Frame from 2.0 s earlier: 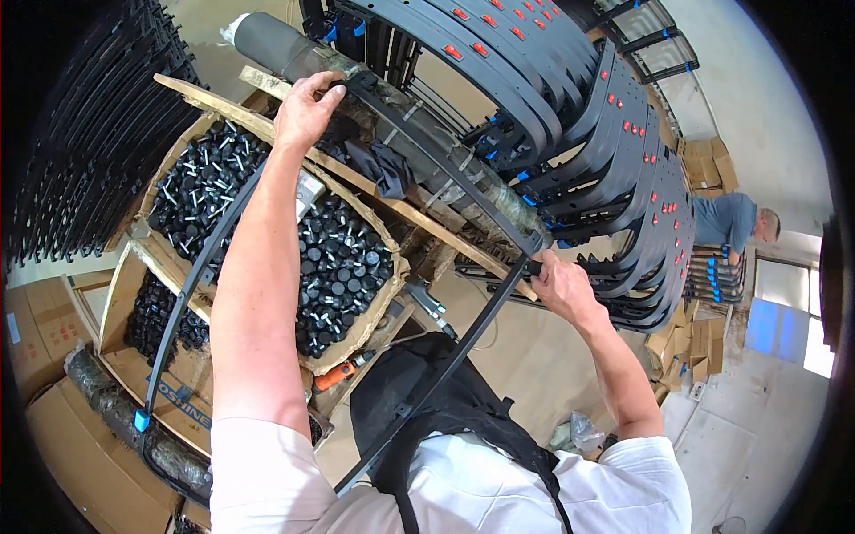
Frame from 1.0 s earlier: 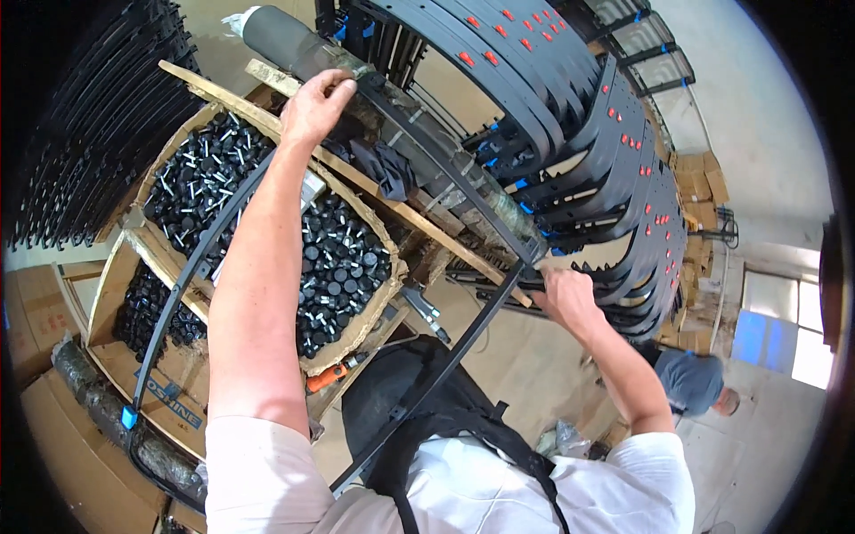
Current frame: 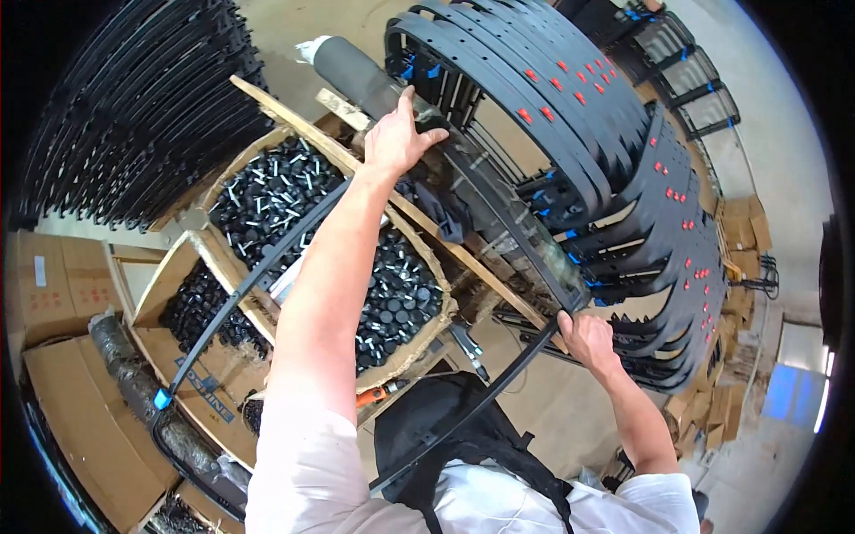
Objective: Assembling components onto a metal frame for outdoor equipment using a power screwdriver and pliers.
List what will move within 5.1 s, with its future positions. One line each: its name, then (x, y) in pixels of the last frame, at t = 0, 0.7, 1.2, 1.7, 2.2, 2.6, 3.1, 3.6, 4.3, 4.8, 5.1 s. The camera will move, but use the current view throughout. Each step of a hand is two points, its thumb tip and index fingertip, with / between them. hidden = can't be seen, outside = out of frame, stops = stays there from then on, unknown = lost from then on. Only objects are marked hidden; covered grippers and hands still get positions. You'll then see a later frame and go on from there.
black metal frame with blue clips: (358, 334) (354, 338) (339, 347) (353, 340) (323, 364) stops
black threaded knob: hidden hidden hidden (289, 196) (213, 263) (310, 413) (337, 437) (340, 462) (347, 476) (411, 459) hidden
black threaded knob: hidden (344, 215) (344, 215) (344, 215) (346, 217) (342, 218) (337, 220) (239, 284) (225, 289) hidden hidden
left hand: (438, 134)/(405, 91) (342, 116)/(321, 114) (420, 133)/(416, 126) (292, 213)/(295, 198) (227, 269)/(222, 260) (318, 414)/(306, 401) (348, 442)/(336, 425) (347, 467)/(337, 449) (354, 484)/(342, 466) (417, 467)/(406, 452) (431, 470)/(421, 458)
right hand: (565, 322)/(573, 323) (559, 320)/(574, 328) (566, 318)/(581, 320) (569, 313)/(585, 314) (353, 217)/(360, 199) (353, 191)/(353, 179) (351, 218)/(354, 204) (258, 279)/(239, 269) (224, 283)/(238, 266) (216, 271)/(229, 246) (210, 284)/(214, 258)

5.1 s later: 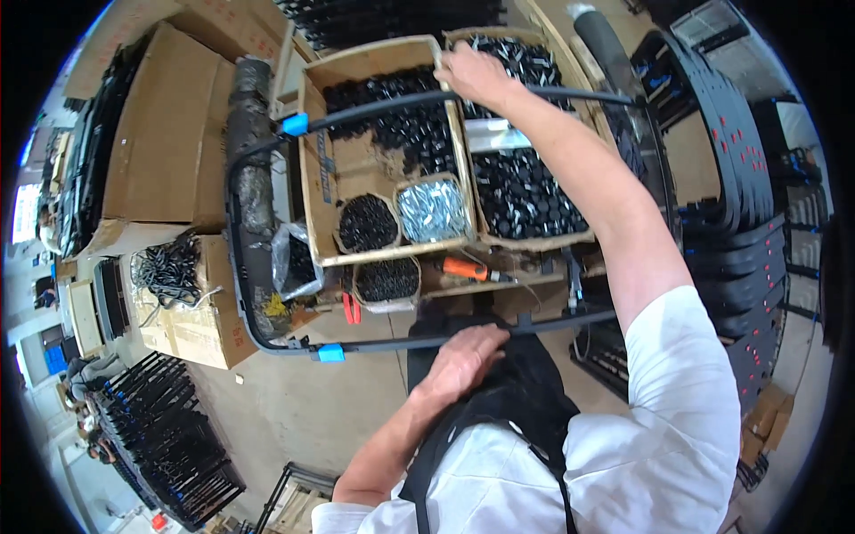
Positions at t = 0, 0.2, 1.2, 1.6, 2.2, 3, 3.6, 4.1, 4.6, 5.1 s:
left hand: (499, 356)/(503, 335) (500, 354)/(517, 335) (508, 347)/(517, 329) (524, 349)/(531, 328) (513, 348)/(515, 323) (516, 350)/(517, 335) (509, 346)/(525, 329) (525, 343)/(524, 320) (516, 348)/(531, 329) (527, 341)/(532, 323)
right hand: (437, 75)/(449, 65) (460, 83)/(460, 74) (487, 86)/(494, 77) (469, 79)/(489, 69) (463, 72)/(489, 66) (497, 79)/(494, 72) (485, 71)/(485, 67) (489, 74)/(491, 70) (488, 74)/(491, 73) (492, 82)/(494, 80)

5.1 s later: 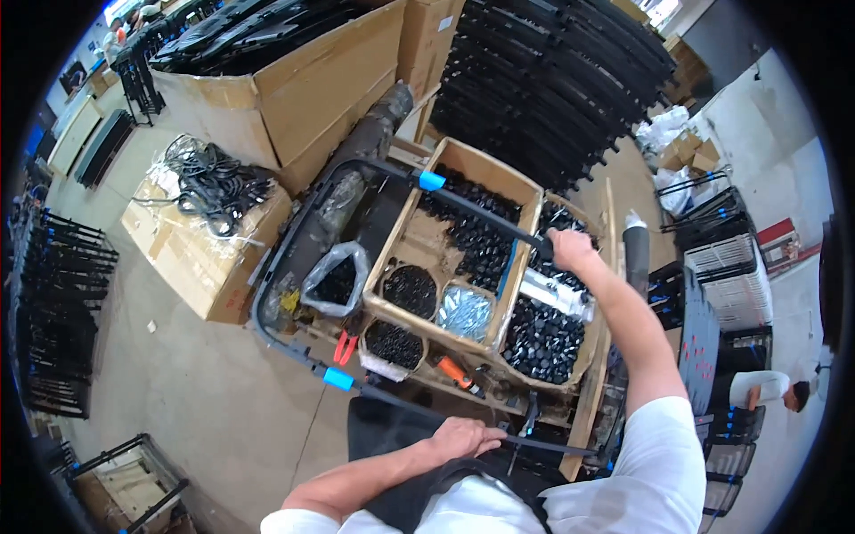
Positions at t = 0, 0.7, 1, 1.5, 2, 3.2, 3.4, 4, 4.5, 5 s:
black power cord: hidden hidden hidden (230, 159) (157, 109) (417, 369) (416, 370) stops
left hand: (498, 447)/(505, 435) (484, 425)/(501, 401) (250, 196)/(251, 198) (228, 152)/(233, 167) (174, 116)/(180, 115) (401, 387)/(390, 379) stops
right hand: (568, 251)/(568, 250) (551, 274)/(559, 261) (496, 445)/(502, 424) (500, 424)/(519, 433) (509, 419)/(525, 417) (493, 426)/(513, 430) (497, 425)/(512, 430) (497, 426)/(515, 422) (499, 422)/(513, 424) (485, 432)/(508, 445)

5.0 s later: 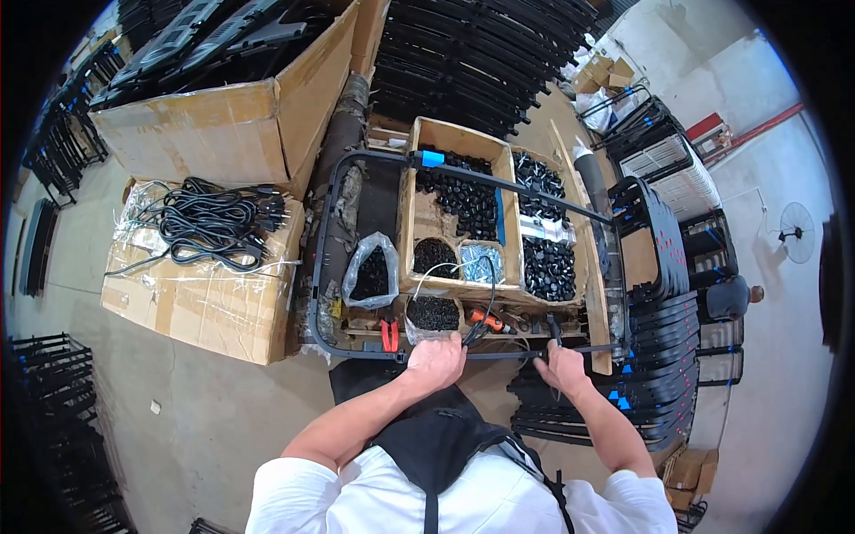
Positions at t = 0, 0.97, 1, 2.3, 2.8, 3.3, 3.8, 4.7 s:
black power cord: (473, 331) (471, 337) (472, 332) (474, 332) (475, 331) (493, 370) (519, 380) (450, 431)
left hand: (464, 350)/(450, 348) (464, 353)/(449, 350) (464, 352)/(449, 350) (464, 352)/(450, 348) (464, 349)/(450, 347) (471, 391)/(468, 377) (483, 346)/(487, 327) (417, 403)/(426, 399)
right hand: (535, 357)/(555, 359) (557, 359)/(558, 360) (558, 357)/(558, 357) (554, 358)/(555, 352) (536, 354)/(550, 348) (537, 298)/(522, 290) (526, 396)/(511, 377) (470, 432)/(451, 428)

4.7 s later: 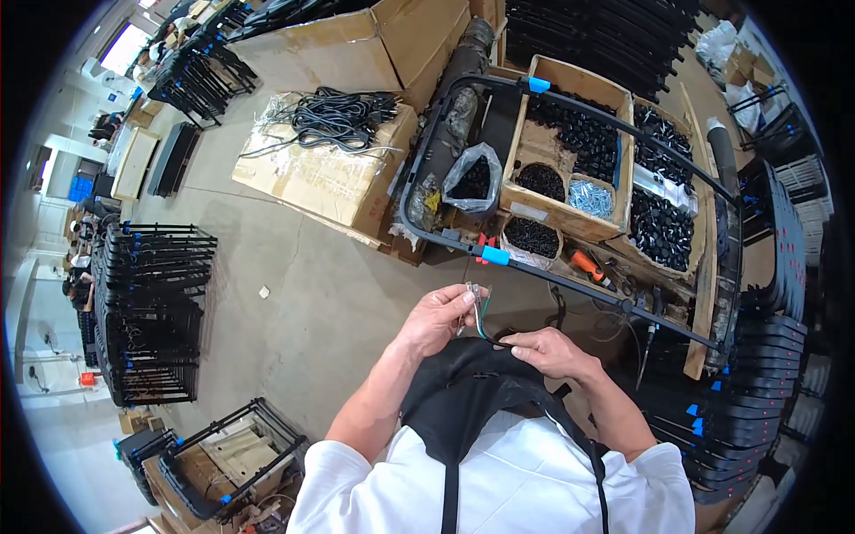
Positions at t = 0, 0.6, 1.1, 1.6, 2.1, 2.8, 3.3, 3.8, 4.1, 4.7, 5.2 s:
black power cord: (496, 342) (457, 304) (451, 306) (446, 303) (446, 297) (435, 305) (436, 275) (433, 270) (434, 262) (438, 249) (447, 243)
left hand: (470, 294)/(482, 296) (431, 261)/(446, 266) (441, 266)/(449, 278) (437, 265)/(443, 275) (435, 259)/(443, 268) (425, 325)/(427, 335) (423, 296)/(433, 299) (428, 286)/(432, 297) (427, 269)/(437, 274) (437, 260)/(447, 265) (437, 260)/(445, 265)
right hand: (516, 353)/(501, 344) (463, 318)/(453, 319) (458, 321)/(448, 321) (453, 320)/(443, 320) (450, 309)/(438, 309) (438, 272)/(447, 283) (478, 201)/(473, 211) (438, 203)/(449, 218) (442, 196)/(448, 211) (453, 200)/(444, 190) (479, 189)/(482, 184)

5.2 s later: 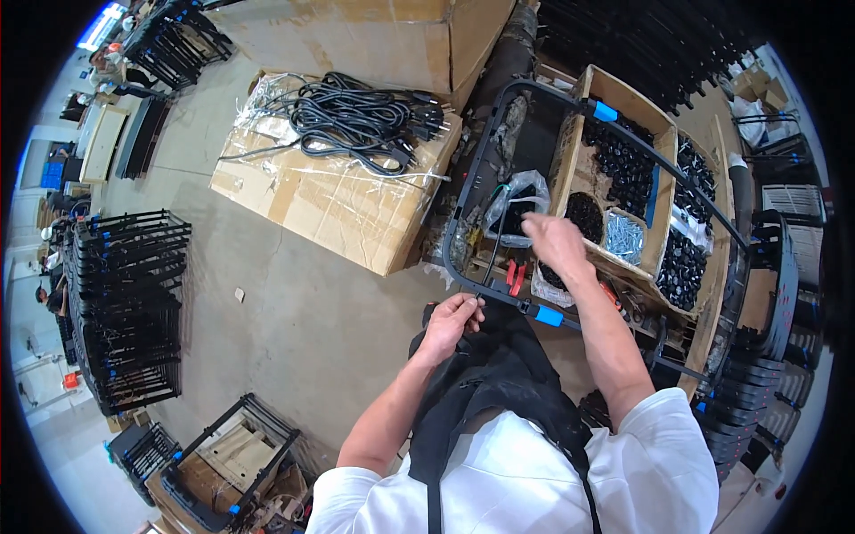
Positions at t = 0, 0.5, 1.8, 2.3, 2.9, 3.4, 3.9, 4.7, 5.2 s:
black power cord: (484, 283) (477, 273) (484, 281) (483, 281) (476, 288) (475, 290) (477, 288) (466, 303) (467, 302)
small black plastic cord clip: hidden hidden (526, 200) (538, 272) (493, 325) (474, 299) (464, 297) (466, 303) (466, 303)
right hand: (525, 225)/(524, 215) (477, 213)/(478, 221) (531, 208)/(527, 201) (541, 281)/(538, 266) (502, 326)/(497, 321) (479, 298)/(471, 299) (475, 307)/(466, 297) (475, 308)/(469, 298) (470, 309)/(468, 305)

